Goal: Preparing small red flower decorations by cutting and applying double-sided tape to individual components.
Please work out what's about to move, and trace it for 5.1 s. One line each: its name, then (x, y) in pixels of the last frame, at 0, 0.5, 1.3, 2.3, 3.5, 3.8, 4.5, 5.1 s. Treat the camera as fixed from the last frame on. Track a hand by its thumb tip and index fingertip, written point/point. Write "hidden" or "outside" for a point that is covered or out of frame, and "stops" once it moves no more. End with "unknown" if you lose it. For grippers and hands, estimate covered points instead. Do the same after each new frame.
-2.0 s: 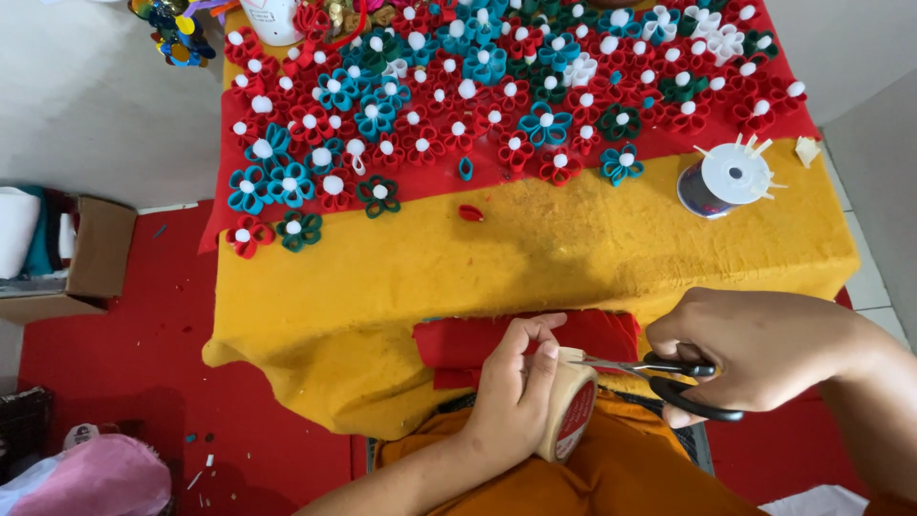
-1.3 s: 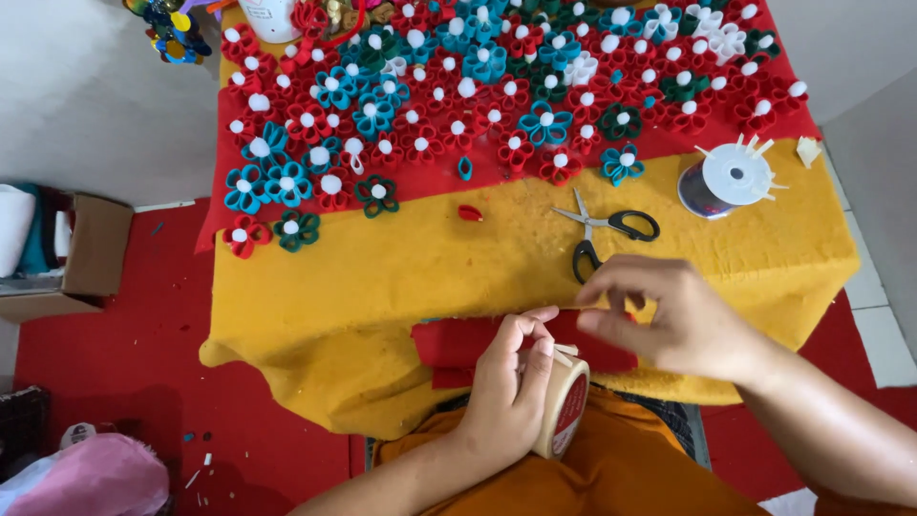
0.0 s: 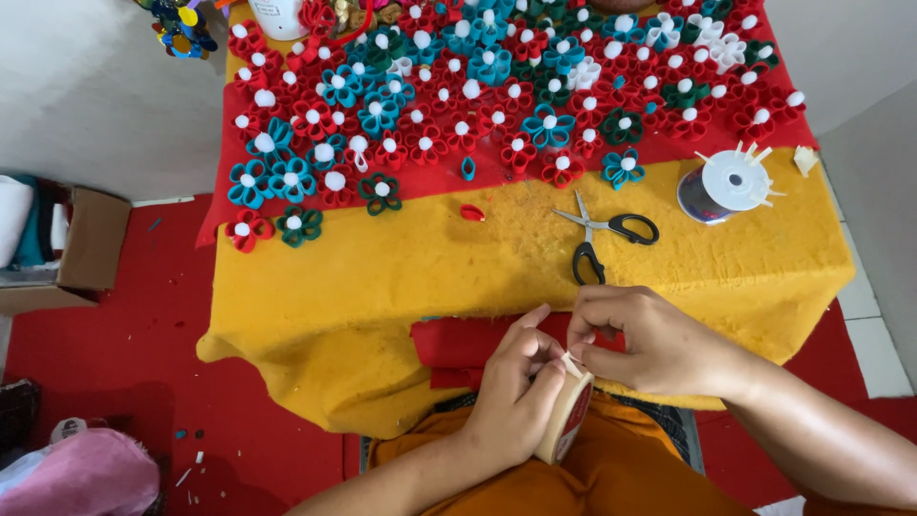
thin strip of tape: (570, 363) hidden hidden (763, 217) hidden hidden hidden hidden
thin strip of tape: hidden hidden hidden hidden (603, 353) (585, 342) (577, 290) (596, 288)
left hand: (559, 361)/(563, 367) (561, 358)/(559, 362) (561, 357)/(559, 363) (566, 352)/(568, 353) (589, 353)/(597, 350) (566, 346)/(574, 348) (569, 351)/(572, 308) (570, 347)/(570, 306)
right hand: (577, 346)/(582, 363) (564, 349)/(573, 353) (568, 339)/(580, 348) (775, 203)/(772, 200) (610, 343)/(598, 325) (646, 317)/(631, 297) (599, 305)/(588, 299) (599, 300)/(595, 305)

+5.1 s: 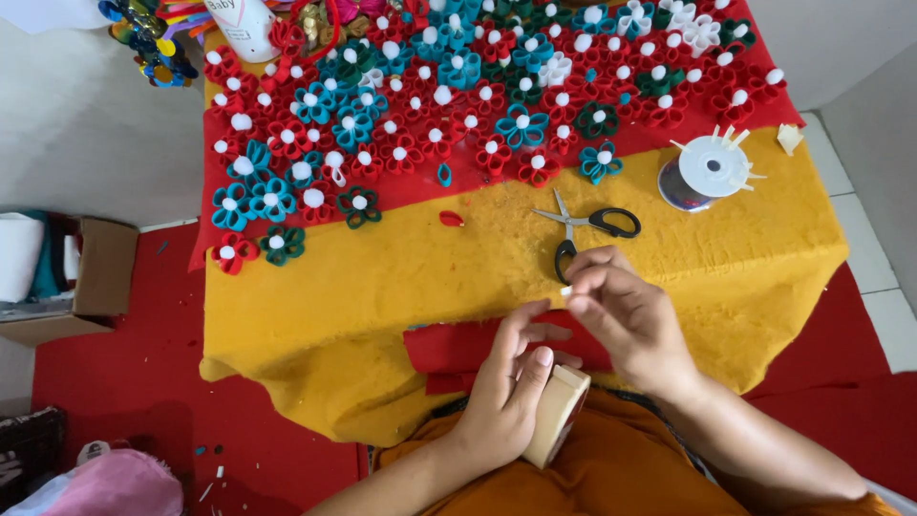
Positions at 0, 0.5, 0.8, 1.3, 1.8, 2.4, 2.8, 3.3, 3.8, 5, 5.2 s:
black-handled scissors: (579, 229) (579, 229) (579, 229) (579, 229) (579, 229) (579, 229) (579, 229) (579, 229) (621, 265) (637, 367) (635, 366)
roll of cream tape: (556, 416) (552, 407) (547, 405) (546, 405) (533, 403) (514, 287) (520, 366) (522, 385) (523, 393) (543, 402) (544, 402)
thin strip of tape: (566, 291) (724, 205) (722, 200) stops
left hand: (547, 350)/(549, 308) (542, 346)/(541, 307) (536, 344)/(534, 306) (536, 340)/(533, 304) (524, 422)/(512, 311) (543, 331)/(483, 225) (536, 406)/(522, 309) (532, 429)/(526, 324) (524, 429)/(538, 341) (544, 433)/(562, 336) (545, 432)/(560, 335)
right hand: (574, 301)/(572, 306) (744, 196)/(740, 217) (735, 188)/(741, 216) (721, 187)/(736, 209) (729, 214)/(749, 227) (534, 269)/(537, 219) (541, 308)/(546, 310) (619, 240)/(631, 216) (638, 284)/(629, 261) (644, 399)/(679, 374) (637, 396)/(678, 372)

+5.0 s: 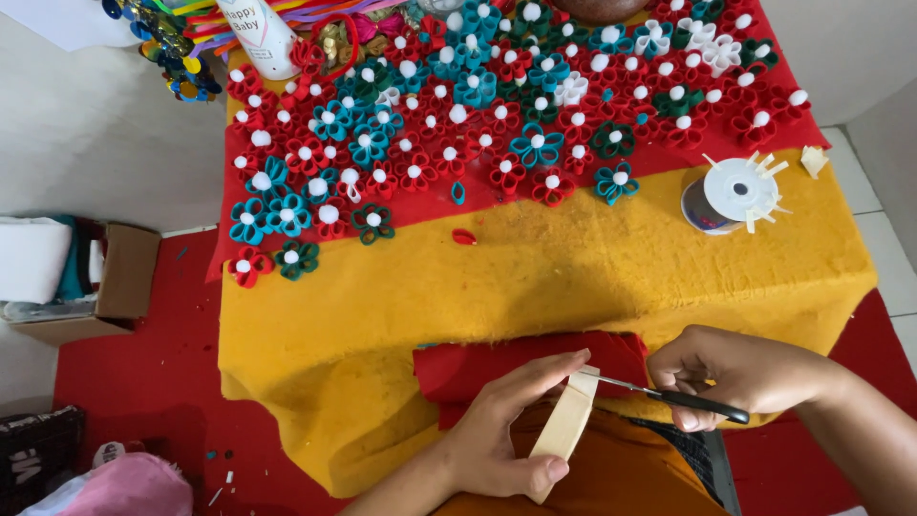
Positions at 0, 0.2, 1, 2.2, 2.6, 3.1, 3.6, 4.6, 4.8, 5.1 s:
black-handled scissors: (659, 394) (657, 392) (659, 387) (605, 263) (598, 261) stops
roll of cream tape: (563, 430) (564, 429) (563, 429) (551, 431) (558, 434) (560, 432) (558, 429) (387, 309) stops
thin strip of tape: hidden hidden hidden (576, 370) (580, 376) hidden hidden hidden hidden (569, 339)
left hand: (564, 463)/(583, 361) (565, 462)/(581, 360) (567, 459)/(581, 360) (554, 470)/(566, 370) (562, 488)/(539, 348) (571, 475)/(552, 346) (583, 501)/(566, 355) (595, 373)/(591, 355) (577, 361)/(579, 361) (572, 348)/(570, 348)
right hand: (665, 427)/(703, 402) (658, 423)/(702, 400) (657, 417)/(708, 384) (616, 327)/(635, 244) (570, 359)/(576, 382) (576, 361)/(591, 376) (781, 245)/(776, 254) (600, 343)/(594, 297) (597, 348)/(593, 296) (672, 323)/(653, 287)

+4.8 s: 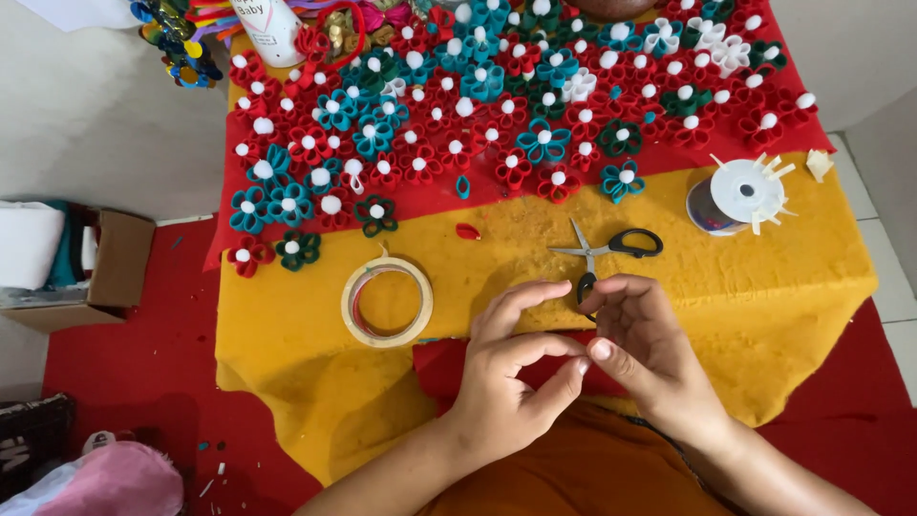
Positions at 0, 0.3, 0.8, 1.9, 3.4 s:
thin strip of tape: hidden (574, 334) (577, 350) (619, 369) (599, 346)
left hand: (581, 356)/(583, 357) (576, 343)/(573, 344) (594, 360)/(590, 332) (613, 390)/(613, 351) (581, 347)/(584, 346)
right hand: (601, 344)/(597, 293) (677, 320)/(658, 284) (602, 375)/(599, 347) (651, 377)/(642, 361) (683, 365)/(690, 322)

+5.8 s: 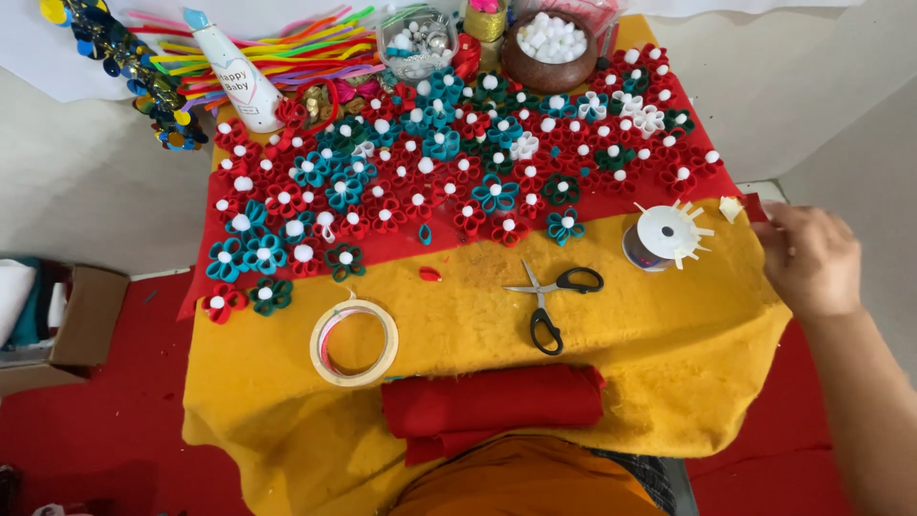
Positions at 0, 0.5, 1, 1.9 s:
right hand: (763, 221)/(765, 212) (851, 234)/(874, 218) unknown

